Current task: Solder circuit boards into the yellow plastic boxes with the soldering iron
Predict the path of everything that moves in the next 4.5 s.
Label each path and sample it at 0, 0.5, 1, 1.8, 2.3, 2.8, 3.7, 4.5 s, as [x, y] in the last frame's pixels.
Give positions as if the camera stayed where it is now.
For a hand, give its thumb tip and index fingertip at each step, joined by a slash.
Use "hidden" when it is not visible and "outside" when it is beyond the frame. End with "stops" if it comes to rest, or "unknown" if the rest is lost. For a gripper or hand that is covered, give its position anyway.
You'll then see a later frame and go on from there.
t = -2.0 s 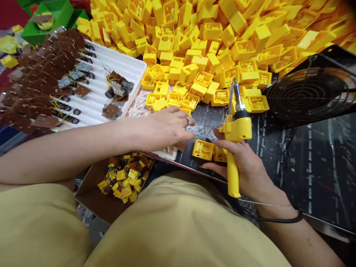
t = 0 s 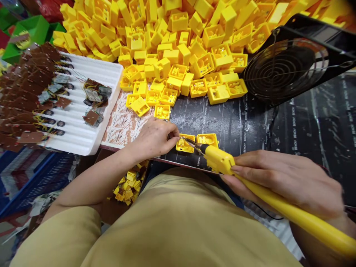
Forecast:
yellow soldering iron: [242, 178] [249, 178] [256, 178] hidden hidden [222, 131] [235, 129] [261, 136]
yellow plastic box: [185, 143] [186, 144] [186, 144] [186, 145] [186, 146] [184, 145] [170, 136] hidden
green-faced circuit board with wires: hidden hidden hidden hidden hidden hidden [132, 78] [208, 138]
left hand: [177, 137]/[176, 138] [178, 138]/[175, 138] [174, 143]/[174, 147] [176, 142]/[174, 147] [175, 142]/[173, 147] [185, 151]/[195, 135] [124, 70]/[124, 89] [226, 123]/[210, 125]

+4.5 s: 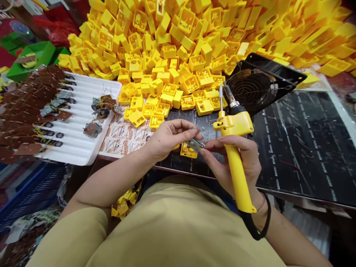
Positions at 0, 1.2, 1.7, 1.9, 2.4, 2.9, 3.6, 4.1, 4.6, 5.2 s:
yellow soldering iron: [234, 141] [247, 189] [236, 193] [256, 186] [242, 179] [247, 174] hidden hidden [249, 115] [212, 121]
green-faced circuit board with wires: [195, 145] hidden hidden hidden hidden hidden hidden [170, 148] hidden hidden
left hand: [205, 132]/[197, 134] [180, 146]/[177, 147] [180, 146]/[177, 148] [180, 147]/[177, 148] [181, 146]/[176, 148] [181, 140]/[181, 141] [181, 140]/[183, 142] [187, 139]/[187, 131] [133, 159]/[142, 147] [171, 144]/[175, 130]
right hand: [200, 154]/[218, 142] [232, 191]/[234, 171] [218, 195]/[219, 192] [236, 195]/[241, 188] [232, 187]/[239, 163] [238, 182]/[248, 158] unknown

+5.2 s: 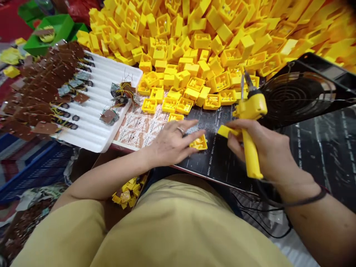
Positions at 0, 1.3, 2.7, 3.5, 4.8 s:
yellow soldering iron: [249, 125] [241, 154] [199, 134] [206, 143] [213, 125]
yellow plastic box: [198, 142] [187, 147] [190, 151] stops
yellow plastic box: [228, 132] [207, 153] stops
yellow plastic box: hidden [223, 157] [233, 156] stops
brown and green circuit board with buzzer: hidden hidden [169, 131] [169, 131] [186, 133]
brown circuit board with yellow wires: hidden hidden [167, 92] [134, 93] [134, 93]
left hand: [191, 142]/[198, 128] [189, 133]/[192, 122] [168, 102]/[170, 97] [161, 137]/[163, 129] [164, 138]/[166, 136]
right hand: [229, 137]/[229, 126] [225, 161]/[221, 153] [186, 150]/[184, 137] [189, 159]/[191, 145] [184, 140]/[197, 121]

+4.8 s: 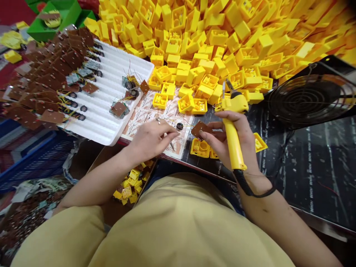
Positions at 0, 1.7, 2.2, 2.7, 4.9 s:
yellow soldering iron: [233, 122] hidden hidden [277, 196] [265, 182]
brown and green circuit board with buzzer: [200, 130] hidden hidden hidden [185, 148]
left hand: [177, 134]/[177, 132] [191, 143]/[190, 145] [195, 146]/[191, 148] [190, 146]/[187, 149] [191, 144]/[191, 146]

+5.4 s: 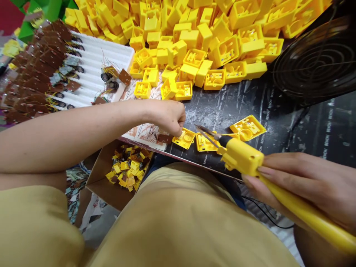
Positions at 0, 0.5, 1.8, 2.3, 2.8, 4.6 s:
yellow soldering iron: [259, 172] [279, 147] [219, 137] [241, 148] [264, 194] hidden
yellow plastic box: [184, 138] [184, 138] [191, 117] stops
yellow plastic box: [207, 142] [207, 142] [207, 142] [207, 142] [188, 140] [189, 141]
left hand: [172, 133]/[172, 136] [173, 134]/[173, 135] [154, 114]/[154, 114] [167, 132]/[168, 135] [173, 139]/[171, 141] [179, 133]/[177, 134]
right hand: [247, 177]/[251, 174] [244, 155]/[243, 137] [195, 155]/[195, 138] [203, 155]/[209, 147] [250, 197]/[273, 178] unknown

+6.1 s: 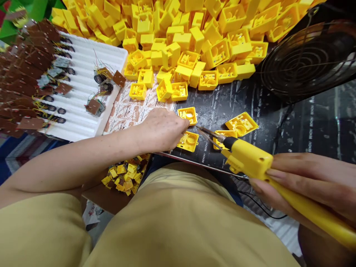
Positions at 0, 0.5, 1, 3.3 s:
yellow soldering iron: [267, 174] [250, 157] [235, 143] [330, 144]
left hand: [176, 132]/[175, 135] [184, 129]/[178, 129] [174, 131]/[171, 131] [178, 136]/[178, 139]

